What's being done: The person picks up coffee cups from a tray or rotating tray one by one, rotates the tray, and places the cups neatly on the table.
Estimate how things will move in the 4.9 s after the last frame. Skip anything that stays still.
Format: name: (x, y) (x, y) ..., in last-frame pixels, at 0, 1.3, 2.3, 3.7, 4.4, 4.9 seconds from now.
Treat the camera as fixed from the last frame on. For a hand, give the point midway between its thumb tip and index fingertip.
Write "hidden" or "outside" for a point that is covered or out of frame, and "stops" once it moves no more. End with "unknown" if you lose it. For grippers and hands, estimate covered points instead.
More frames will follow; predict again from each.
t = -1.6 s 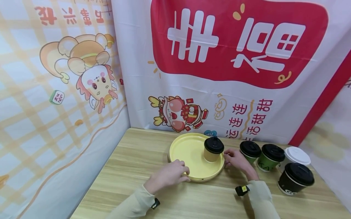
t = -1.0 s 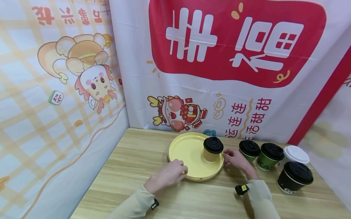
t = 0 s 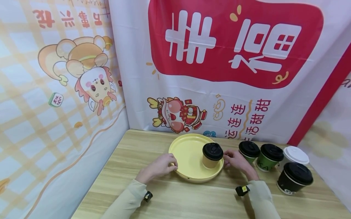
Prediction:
left hand: (175, 168) (183, 175) (180, 151) (170, 142) (169, 145) (169, 145)

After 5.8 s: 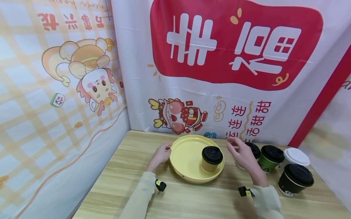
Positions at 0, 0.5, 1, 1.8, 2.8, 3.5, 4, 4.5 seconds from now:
tan paper cup with black lid: (211, 159) (211, 159) (211, 159) (210, 160) (215, 157) (224, 158) (235, 162) (247, 167)
right hand: (223, 141) (213, 142) (206, 148) (205, 156) (211, 152) (222, 152) (232, 154) (243, 159)

